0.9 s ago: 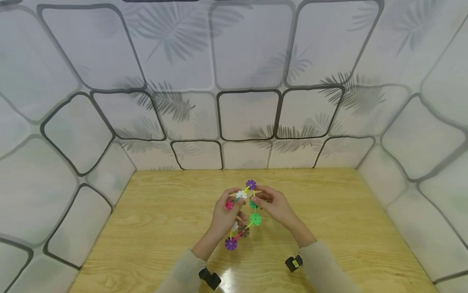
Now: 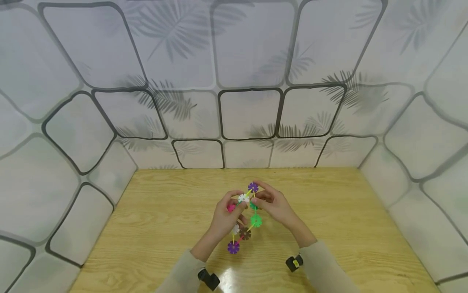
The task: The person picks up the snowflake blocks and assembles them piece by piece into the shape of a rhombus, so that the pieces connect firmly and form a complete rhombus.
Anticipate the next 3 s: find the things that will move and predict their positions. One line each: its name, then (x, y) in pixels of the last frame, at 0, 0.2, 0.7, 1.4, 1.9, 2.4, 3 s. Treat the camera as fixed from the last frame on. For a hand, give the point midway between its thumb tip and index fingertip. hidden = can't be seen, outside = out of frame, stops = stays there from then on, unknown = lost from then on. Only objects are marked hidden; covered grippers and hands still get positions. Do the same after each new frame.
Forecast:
rhombus of colorful snowflake blocks: (244, 217) (246, 219) (249, 222) (251, 218) (248, 211) stops
left hand: (246, 197) (246, 197) (245, 189) (247, 195) (242, 191) (241, 189) (237, 194)

